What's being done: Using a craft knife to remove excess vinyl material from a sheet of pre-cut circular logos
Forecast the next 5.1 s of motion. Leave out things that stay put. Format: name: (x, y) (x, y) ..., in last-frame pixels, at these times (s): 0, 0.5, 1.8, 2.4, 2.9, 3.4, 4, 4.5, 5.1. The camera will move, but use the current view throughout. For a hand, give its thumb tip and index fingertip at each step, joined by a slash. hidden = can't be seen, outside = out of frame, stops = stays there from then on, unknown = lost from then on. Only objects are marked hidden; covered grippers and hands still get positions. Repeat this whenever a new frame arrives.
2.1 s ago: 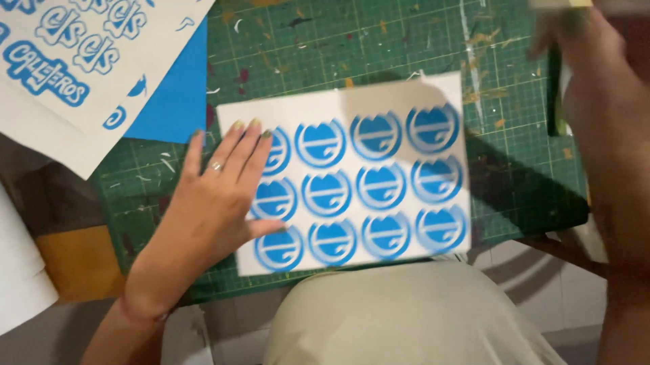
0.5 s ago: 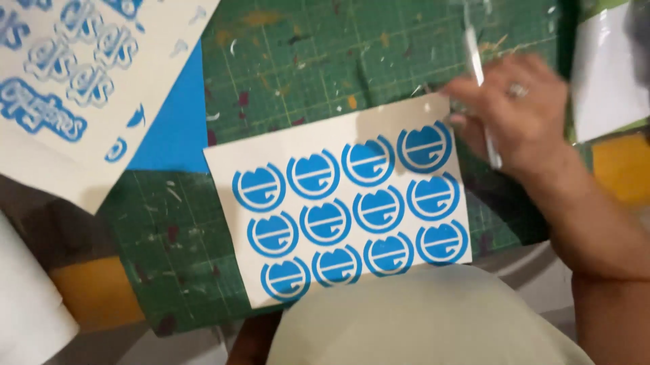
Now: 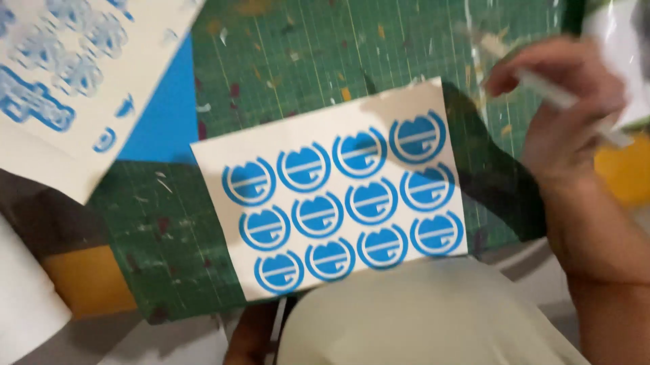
silver craft knife: (554, 93) (524, 151) (516, 150) (512, 148) (510, 148) (503, 148) (505, 162) (491, 156) (489, 153)
right hand: (599, 112)/(516, 70) (518, 135)/(503, 143) (517, 123)/(506, 148) (510, 122)/(500, 146) (506, 121)/(498, 145) (499, 127)/(491, 145) (502, 144)/(492, 160) (488, 138)/(478, 153) (488, 131)/(476, 149)

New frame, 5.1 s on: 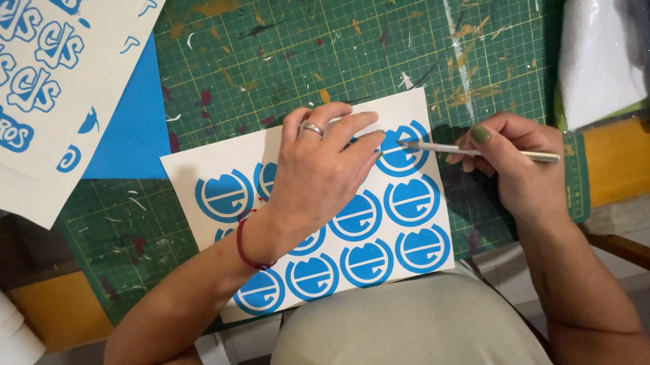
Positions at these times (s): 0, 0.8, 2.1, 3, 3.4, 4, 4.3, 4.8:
silver craft knife: (477, 151) (478, 152) (477, 183) (471, 178) (469, 177) (463, 175) (462, 171) (467, 173)
left hand: (378, 148)/(381, 134) (384, 159)/(386, 137) (382, 158)/(373, 102) (381, 156)/(384, 106) (381, 156)/(384, 106) (383, 158)/(381, 105) (375, 150)/(381, 136) (390, 151)/(388, 137)
right hand: (475, 128)/(465, 148) (472, 131)/(461, 147) (476, 172)/(458, 178) (461, 166)/(445, 167) (457, 166)/(442, 166) (451, 170)/(438, 165) (450, 167)/(439, 164) (461, 172)/(446, 167)

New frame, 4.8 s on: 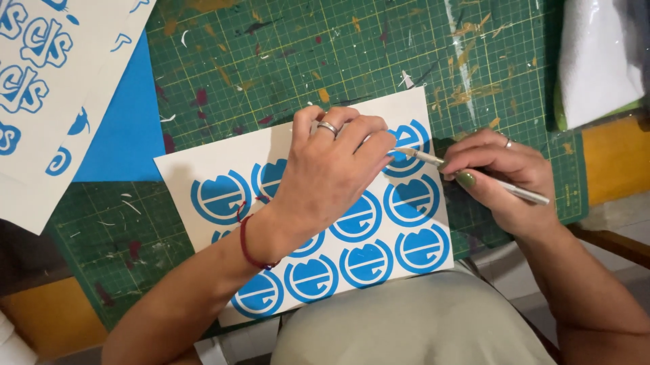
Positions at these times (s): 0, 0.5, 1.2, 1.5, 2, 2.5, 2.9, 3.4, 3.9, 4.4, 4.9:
silver craft knife: (468, 174) (500, 175) (466, 213) (449, 224) (456, 223) (459, 211) (457, 210) (453, 206) (450, 203) (451, 212) (408, 215)
left hand: (390, 152)/(389, 138) (388, 130)/(383, 138) (361, 132)/(356, 101) (356, 121)/(351, 91) (337, 125)/(352, 120) (342, 122)/(356, 115) (345, 126)/(358, 115) (368, 166)/(382, 145) (369, 172)/(387, 150) (390, 160)/(380, 161) (320, 139)/(318, 134)
right hand: (462, 173)/(447, 168) (497, 166)/(476, 169) (461, 213)/(449, 202) (429, 239)/(427, 212) (446, 242)/(432, 210) (446, 204)/(436, 196) (443, 207)/(432, 195) (438, 207)/(428, 191) (431, 203)/(425, 188) (433, 223)/(431, 204) (401, 220)/(383, 200)

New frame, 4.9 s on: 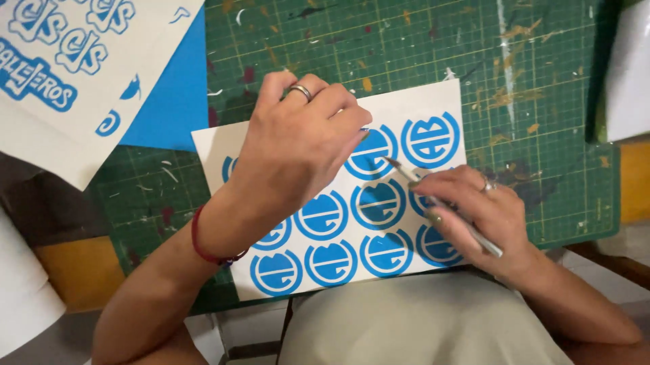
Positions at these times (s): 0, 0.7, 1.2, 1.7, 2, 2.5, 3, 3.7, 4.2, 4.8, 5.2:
silver craft knife: (443, 206) (442, 181) (436, 176) (445, 182) (432, 179) (431, 177) (435, 177) (440, 191) (437, 192) (441, 191) (420, 233)
left hand: (365, 123)/(365, 117) (344, 143)/(358, 130) (359, 155)/(369, 135) (360, 132)/(356, 129) (347, 128)/(346, 129) (343, 146)/(351, 137) (352, 149)/(361, 137) (342, 146)/(345, 151) (335, 161)/(352, 153) (356, 171)/(364, 155) (347, 135)/(343, 141)
right hand: (436, 210)/(418, 189) (436, 184)/(423, 168) (432, 179)/(418, 163) (440, 186)/(425, 169) (431, 175)/(411, 166) (426, 177)/(411, 163) (428, 178)/(413, 163) (439, 177)/(420, 182) (433, 183)/(414, 183) (436, 185)/(419, 182) (403, 266)/(395, 238)

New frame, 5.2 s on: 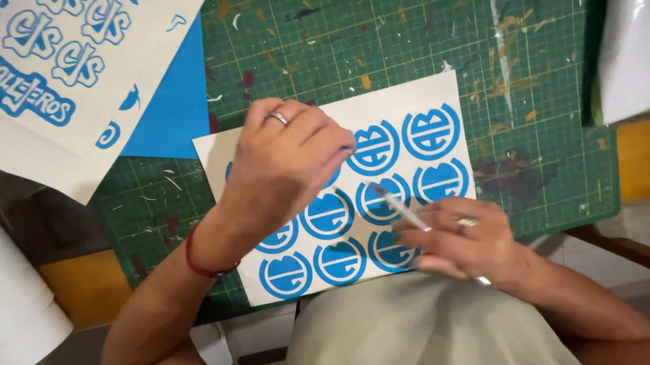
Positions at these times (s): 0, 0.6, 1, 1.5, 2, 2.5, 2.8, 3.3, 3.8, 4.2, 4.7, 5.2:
white sheet of blue circular vinyl logos: (345, 192) (388, 178) (395, 175) stops
silver craft knife: (429, 232) (468, 201) (428, 184) (432, 176) (432, 172) (431, 169) (424, 173) (422, 176) (418, 174) (417, 174) (451, 185) (438, 187)
left hand: (350, 139)/(346, 145) (338, 146)/(336, 146) (335, 148)/(339, 140) (338, 149)/(348, 140) (348, 149)/(355, 136) (348, 155)/(360, 134) (349, 143)/(348, 136) (333, 142)/(334, 145) (333, 162)/(345, 139) (339, 164)/(346, 142) (344, 160)/(339, 160) (334, 163)/(342, 158)
right hand: (414, 267)/(403, 238) (454, 226)/(435, 189) (426, 181)/(412, 172) (430, 171)/(415, 167) (428, 169)/(412, 162) (428, 171)/(409, 159) (429, 181)/(412, 160) (422, 178)/(407, 163) (419, 179)/(404, 164) (418, 182)/(403, 162) (449, 171)/(434, 188) (432, 173)/(423, 186)

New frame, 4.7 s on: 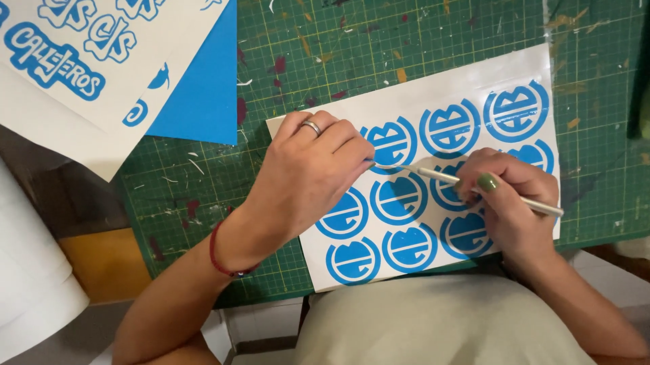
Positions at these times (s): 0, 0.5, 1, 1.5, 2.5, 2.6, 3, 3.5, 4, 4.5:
silver craft knife: (480, 189) (467, 190) (462, 190) (459, 191) (404, 173) (408, 172) (411, 171) (405, 171) (397, 177) (395, 175)
left hand: (371, 155)/(366, 154) (361, 157)/(370, 153) (359, 163)/(374, 156) (373, 168)/(380, 156) (315, 144)/(314, 148) (311, 152)/(313, 147) (309, 153)/(315, 158) (323, 168)/(327, 148) (311, 151)/(308, 148) (306, 159)/(301, 160)
right hand: (481, 174)/(462, 190) (462, 175)/(450, 188) (456, 178)/(443, 184) (450, 184)/(439, 187) (399, 162)/(389, 172) (403, 157)/(395, 173) (405, 155)/(395, 171) (398, 162)/(386, 169) (392, 179)/(381, 176) (392, 169)/(377, 172)

